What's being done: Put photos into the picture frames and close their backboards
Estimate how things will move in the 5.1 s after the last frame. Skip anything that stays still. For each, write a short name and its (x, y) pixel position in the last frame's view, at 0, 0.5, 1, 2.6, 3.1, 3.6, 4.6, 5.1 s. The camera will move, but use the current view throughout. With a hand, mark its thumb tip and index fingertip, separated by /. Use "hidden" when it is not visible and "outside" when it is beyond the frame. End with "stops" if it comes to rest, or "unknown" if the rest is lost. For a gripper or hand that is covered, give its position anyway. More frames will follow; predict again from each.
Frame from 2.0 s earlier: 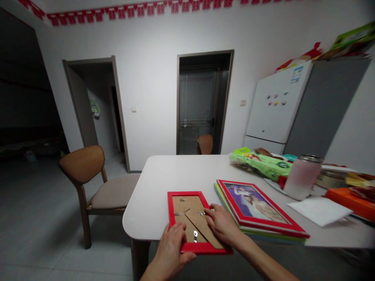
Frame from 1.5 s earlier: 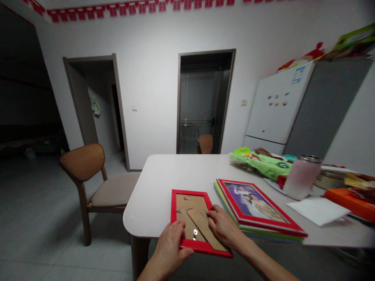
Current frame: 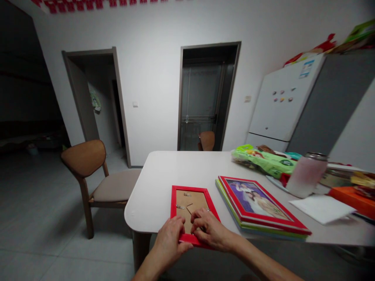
red picture frame: (194, 213) (194, 216) (195, 219) (260, 189) (262, 195) (208, 179) (178, 169) (178, 169)
brown backboard with stand: (192, 209) (194, 214) (192, 219) hidden hidden hidden hidden hidden
photo of couple in red dress and dark suit: hidden hidden hidden (260, 189) (261, 194) (209, 177) (196, 171) (187, 166)
red picture frame: (257, 201) (257, 201) (257, 201) (257, 201) (257, 201) (210, 196) (187, 173) (187, 173)
stack of green picture frames: (246, 228) (246, 228) (246, 228) (246, 228) (246, 228) (205, 204) (188, 187) (188, 187)
left hand: (191, 247)/(187, 221) (191, 252)/(188, 225) (192, 256)/(187, 225) (244, 195)/(232, 184) (249, 204)/(242, 193) (196, 183)/(195, 183) (203, 167)/(186, 144) (176, 157)/(189, 177)
right hand: (197, 231)/(193, 237) (181, 206)/(180, 210) (184, 199)/(184, 204) (274, 190)/(266, 182) (282, 194)/(273, 200) (224, 184)/(219, 184) (203, 169)/(209, 144) (205, 159)/(203, 179)

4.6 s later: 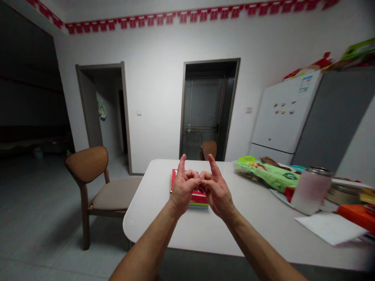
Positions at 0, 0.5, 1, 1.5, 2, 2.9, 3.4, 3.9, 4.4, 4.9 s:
red picture frame: (177, 180) (177, 180) (187, 183) (212, 209) (203, 246) (201, 235) (196, 235) stops
brown backboard with stand: hidden hidden hidden (211, 209) (202, 243) (199, 234) (194, 235) (196, 232) stops
photo of couple in red dress and dark suit: (196, 182) (187, 177) (187, 181) hidden hidden hidden hidden hidden hidden hidden
left hand: (201, 179)/(186, 156) (176, 168)/(188, 189) unknown
right hand: (201, 181)/(208, 156) (204, 171)/(202, 191) (189, 201)/(185, 194) (225, 197)/(215, 190) (220, 235)/(209, 228) (212, 226)/(207, 226) (190, 210)/(188, 209) (180, 221)/(180, 221) (201, 257)/(194, 253) (200, 238)/(194, 225)

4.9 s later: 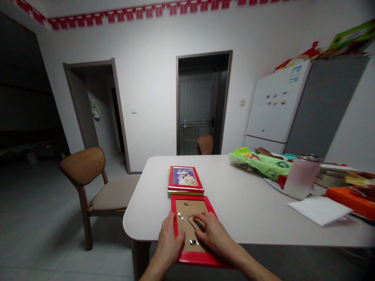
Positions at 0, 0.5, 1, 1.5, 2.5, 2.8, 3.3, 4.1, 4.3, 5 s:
red picture frame: (196, 227) (207, 234) (200, 228) (203, 226) (204, 230) (203, 231) (201, 237) stops
brown backboard with stand: (194, 224) (174, 217) (156, 223) (160, 223) (147, 221) stops
photo of couple in red dress and dark suit: hidden (204, 229) (199, 227) (202, 224) (174, 224) (174, 225) (175, 225) (191, 215) (209, 223) (199, 225)
left hand: (180, 233)/(174, 213) (161, 210)/(162, 212) (144, 216)/(140, 208) (155, 220)/(151, 204) (160, 233)/(158, 219) (160, 235)/(159, 222) (172, 245)/(171, 223) (180, 215)/(178, 205) (187, 232)/(183, 215) (196, 260)/(193, 232)
right hand: (199, 230)/(193, 218) (193, 214)/(190, 204) (218, 220)/(214, 207) (217, 215)/(218, 200) (220, 215)/(217, 210) (218, 216)/(216, 210) (189, 217)/(187, 213) (204, 208)/(199, 201) (217, 211)/(209, 203) (210, 214)/(212, 212)

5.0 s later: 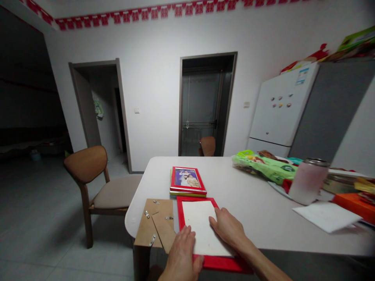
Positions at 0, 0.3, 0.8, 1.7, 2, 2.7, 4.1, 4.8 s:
brown backboard with stand: (156, 222) (158, 220) (163, 214) (209, 229) (209, 229) (204, 230) (207, 228) (217, 227)
left hand: (199, 262)/(195, 234) (160, 257)/(161, 225) (152, 240)/(158, 219) (210, 274)/(200, 236) (211, 273)/(199, 235) (208, 276)/(199, 242) (206, 275)/(198, 237) (206, 271)/(197, 236)
right hand: (213, 216)/(215, 214) (194, 221)/(191, 211) (175, 235)/(170, 215) (221, 226)/(215, 218) (219, 224)/(214, 225) (195, 206)/(195, 208) (193, 221)/(189, 224) (217, 261)/(208, 264)

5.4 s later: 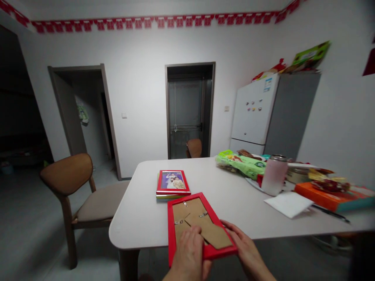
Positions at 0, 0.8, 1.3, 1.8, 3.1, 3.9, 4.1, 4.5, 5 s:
red picture frame: (198, 226) (229, 207) stops
red picture frame: (173, 182) (173, 182) (173, 182) (172, 183) (185, 232) (183, 230) (182, 233) stops
brown backboard with stand: hidden hidden hidden hidden (183, 229) (180, 228) (179, 230) (174, 225) (177, 229)
left hand: (206, 265)/(207, 238) (220, 226)/(215, 211) (208, 221)/(203, 208) unknown
right hand: (222, 227)/(213, 221) (243, 205)/(238, 202) unknown

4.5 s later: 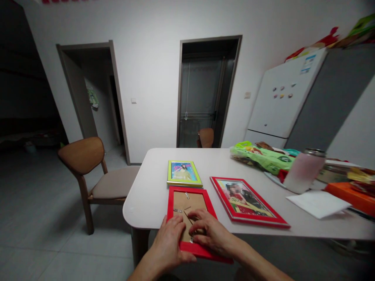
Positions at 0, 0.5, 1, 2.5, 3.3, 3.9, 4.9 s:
red picture frame: (193, 219) (194, 219) (194, 218) (200, 219) (201, 218) (205, 214) (201, 218)
brown backboard with stand: (190, 213) (193, 217) (191, 219) (163, 207) (150, 209) stops
purple wedding photo: hidden hidden hidden (192, 210) (200, 216) (192, 197) (177, 213)
left hand: (195, 267)/(189, 228) (197, 267)/(189, 231) (200, 265)/(189, 230) (152, 207)/(151, 195) (166, 217)/(166, 201) (197, 219)/(201, 201) (162, 229)/(164, 213)
right hand: (195, 238)/(190, 237) (180, 210)/(178, 212) (189, 197)/(188, 196) (189, 210)/(187, 201) (218, 208)/(216, 193) (214, 202)/(214, 188) (200, 210)/(198, 199)

